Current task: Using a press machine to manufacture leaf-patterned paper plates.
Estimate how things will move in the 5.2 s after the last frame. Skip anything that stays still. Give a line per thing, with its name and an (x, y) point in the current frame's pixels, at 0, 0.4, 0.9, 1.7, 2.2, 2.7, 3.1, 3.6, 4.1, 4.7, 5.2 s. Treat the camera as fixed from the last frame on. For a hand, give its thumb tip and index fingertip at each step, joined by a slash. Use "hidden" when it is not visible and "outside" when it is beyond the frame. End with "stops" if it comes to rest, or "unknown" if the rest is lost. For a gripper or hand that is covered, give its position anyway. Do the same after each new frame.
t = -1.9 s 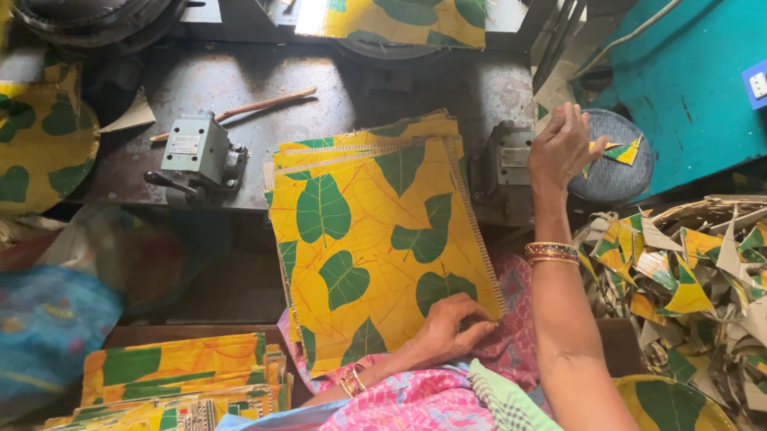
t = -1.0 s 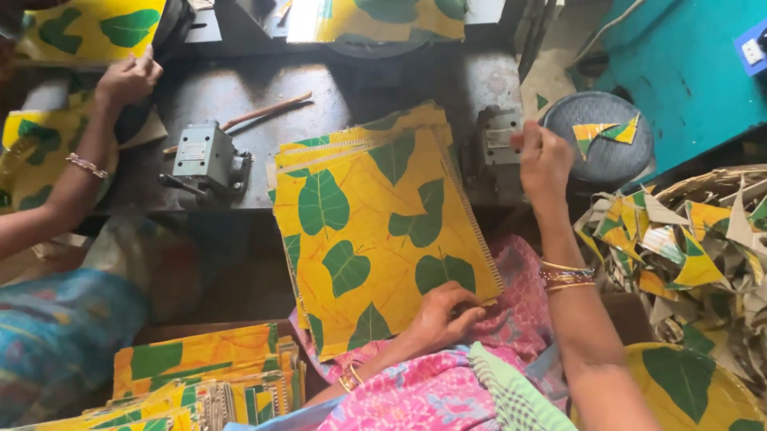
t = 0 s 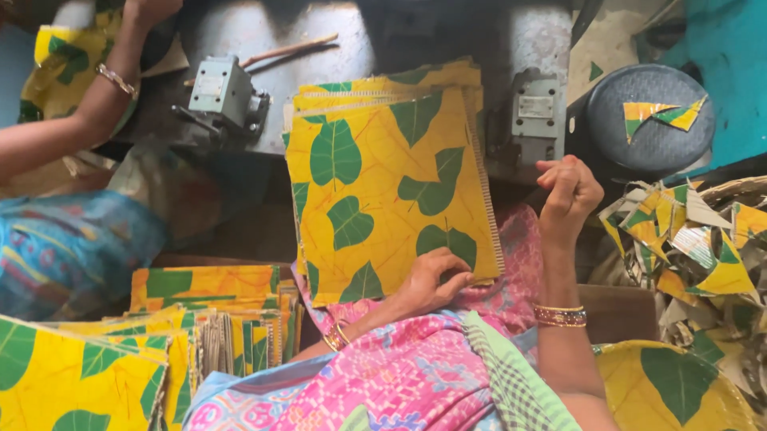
leaf-patterned paper plate: hidden hidden hidden hidden hidden hidden hidden hidden hidden outside (409, 44)
triangular yellow paper scrap: hidden hidden hidden hidden hidden hidden outside outside (391, 121) (533, 33) (533, 33)
press control lever: (558, 172) (562, 174) (563, 172) (560, 172) (562, 171) (546, 172) (546, 172) (566, 121) (568, 108) (563, 104) (556, 98)
left hand: (468, 279)/(466, 272) (465, 280)/(463, 274) (463, 277)/(459, 272) (455, 279)/(449, 275) (454, 278)/(449, 273) (441, 252)/(437, 245) (356, 122)/(350, 113) outside (369, 113)/(362, 120) (479, 20)/outside (429, 127)/(436, 118)
right hand: (569, 167)/(549, 185) (572, 161)/(549, 185) (572, 161)/(551, 183) (569, 159)/(549, 184) (571, 162)/(551, 182) (595, 110)/(607, 95) (531, 130)/(560, 110) (558, 87)/(561, 89) (557, 78)/(559, 84) (571, 60)/(570, 68) (564, 63)/(563, 70)

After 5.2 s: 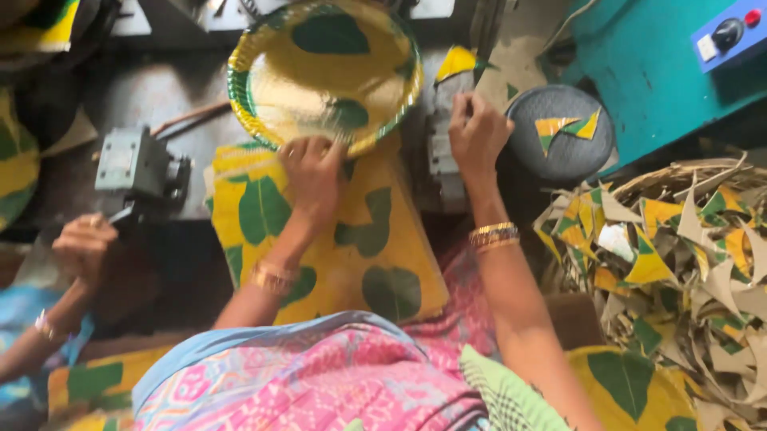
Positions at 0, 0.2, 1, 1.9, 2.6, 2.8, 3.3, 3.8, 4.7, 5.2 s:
leaf-patterned paper plate: (325, 75) (330, 191) outside (459, 254) stops
leaf-patterned paper plate sheet: (342, 239) (342, 239) (342, 239) (302, 258) (297, 80) (300, 41) outside outside outside outside
press control lever: (470, 122) (479, 130) hidden (447, 185) stops
left hand: (338, 157)/(344, 148) (302, 275)/(306, 267) (285, 281)/(266, 263) (218, 285)/(188, 272) (187, 146)/(182, 130) (198, 83)/(191, 66) outside outside (239, 12)/(235, 8) (315, 27)/(326, 44)
right hand: (458, 93)/(460, 99) (457, 124)/(464, 121) outside (386, 309)/(405, 291) (362, 103)/(369, 91) (370, 50)/(385, 35) outside outside outside (345, 1)/(360, 23)

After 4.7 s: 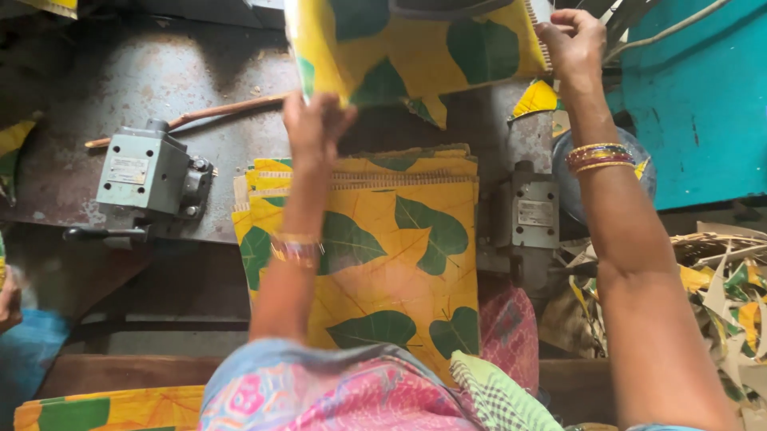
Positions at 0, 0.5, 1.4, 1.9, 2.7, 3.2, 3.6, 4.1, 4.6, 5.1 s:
leaf-patterned paper plate sheet: (417, 46) (351, 44) (367, 40) (369, 37) (354, 27) (352, 16) (351, 22) (338, 16) (340, 21) (335, 36)
press control lever: (535, 261) (535, 261) (535, 261) (535, 261) (540, 205) (529, 229) (526, 236) (521, 239) (525, 241) (527, 240)
left hand: (328, 94)/(320, 86) (424, 113)/(426, 123) (294, 59)/(282, 66) (296, 60)/(285, 66) (251, 61)/(215, 61) (252, 23)/(232, 12) (246, 39)/(222, 44) (235, 35)/(209, 40) (236, 27)/(208, 32) (224, 76)/(221, 82)
right hand: (540, 28)/(548, 15) (465, 82)/(472, 101) (472, 63)/(470, 73) (474, 67)/(469, 70) (535, 213)/(526, 216) (541, 225)/(523, 235) (540, 249)/(524, 236) (537, 256)/(523, 242) (539, 253)/(525, 242) (539, 258)/(522, 248)

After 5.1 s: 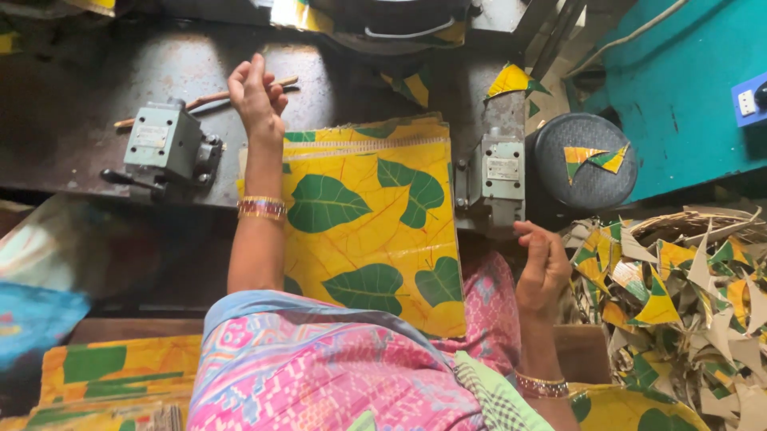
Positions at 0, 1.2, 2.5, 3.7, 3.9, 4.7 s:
press control lever: (531, 233) (509, 145) (516, 131) (524, 193) (532, 198) (535, 196)
left hand: (252, 56)/(248, 64) (253, 172)/(249, 172) (294, 51)/(291, 60) (280, 173)/(267, 169) (270, 178)/(256, 172) (310, 213)/(295, 208)
right hand: (539, 234)/(524, 226) (490, 121)/(498, 126) (502, 105)/(500, 119) (524, 184)/(512, 184) (532, 191)/(518, 190) (539, 187)/(525, 187)

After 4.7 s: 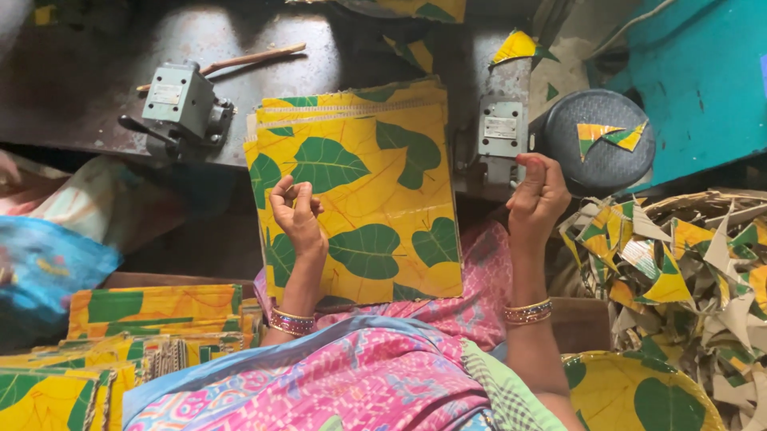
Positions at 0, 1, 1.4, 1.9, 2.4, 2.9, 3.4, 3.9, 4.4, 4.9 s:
leaf-patterned paper plate sheet: (389, 8) (389, 8) (389, 8) (389, 8) (389, 8) hidden hidden hidden hidden outside
long curved paper offcut: hidden hidden hidden hidden (309, 3) (286, 23) (252, 95) stops
press control lever: (531, 170) (533, 167) (532, 164) (536, 167) (506, 164) (530, 138) (531, 140) (535, 93) (529, 88) (525, 104)
left hand: (306, 185)/(291, 180) (298, 193)/(282, 188) (297, 193)/(282, 189) (294, 192)/(279, 187) (288, 80)/(285, 82) (266, 20)/(257, 17) (374, 67)/(355, 44) (416, 83)/(404, 68) (420, 75)/(403, 45) (420, 35)/outside
right hand: (535, 159)/(521, 161) (540, 154)/(525, 158) (538, 152)/(524, 155) (542, 156)/(527, 158) (506, 117)/(509, 110) (528, 127)/(525, 121) (524, 129)/(523, 123) (519, 65)/(526, 68) (513, 63)/(518, 67) (509, 82)/(516, 84)

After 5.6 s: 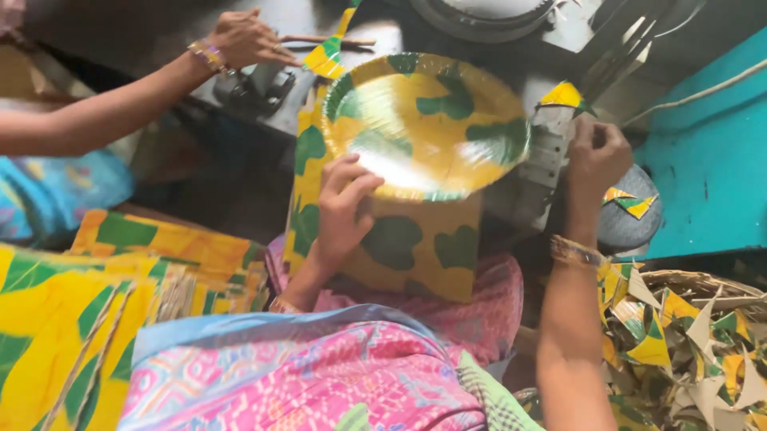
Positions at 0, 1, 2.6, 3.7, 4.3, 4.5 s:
leaf-patterned paper plate sheet: (425, 126) (456, 183) outside outside outside hidden
leaf-patterned paper sheet: (383, 233) (383, 233) (383, 204) (451, 189) outside outside
press control lever: (590, 144) hidden (555, 203) stops
left hand: (367, 201)/(379, 184) (364, 175)/(363, 156) (308, 237)/(277, 215) (327, 204)/(315, 193) outside outside
right hand: (584, 122)/(589, 129) (555, 201)/(556, 176) unknown

